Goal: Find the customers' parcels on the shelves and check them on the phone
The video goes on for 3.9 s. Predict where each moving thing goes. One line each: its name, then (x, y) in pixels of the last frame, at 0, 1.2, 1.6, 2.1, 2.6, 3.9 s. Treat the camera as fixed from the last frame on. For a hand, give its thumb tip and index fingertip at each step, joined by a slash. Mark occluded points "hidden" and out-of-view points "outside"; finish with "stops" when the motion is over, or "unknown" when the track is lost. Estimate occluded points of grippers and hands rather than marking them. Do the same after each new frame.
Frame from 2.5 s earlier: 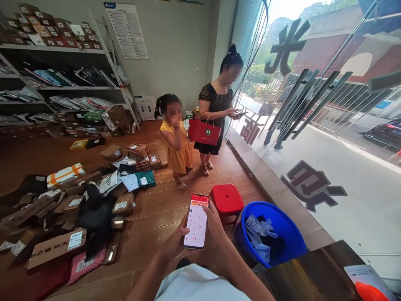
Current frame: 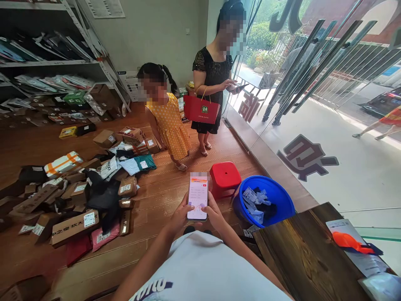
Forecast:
left hand: (195, 207)/(193, 189) (191, 217)/(195, 191) (190, 213)/(192, 187) (191, 214)/(192, 187) (192, 217)/(197, 189) (191, 213)/(193, 187)

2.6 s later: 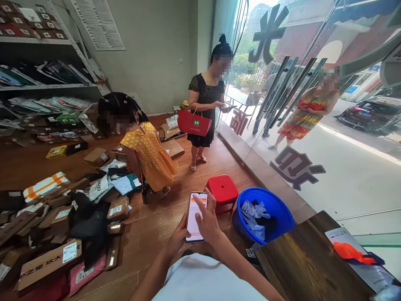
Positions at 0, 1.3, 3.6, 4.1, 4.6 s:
smartphone: (197, 217) (194, 215) (191, 220) (188, 218) (185, 211)
left hand: (189, 237)/(194, 205) (188, 233)/(190, 204) (184, 238)/(180, 218) (181, 234)/(179, 217) unknown

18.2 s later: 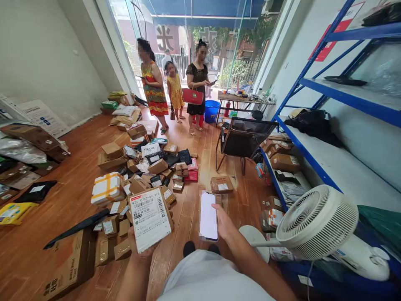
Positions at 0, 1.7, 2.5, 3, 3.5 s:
smartphone: (209, 216) hidden (174, 211) (174, 213) (177, 212)
small cardboard parcel with yellow tape: (150, 218) (160, 199) hidden hidden (160, 190)
left hand: (130, 222)/(155, 203) (145, 202)/(164, 188) unknown

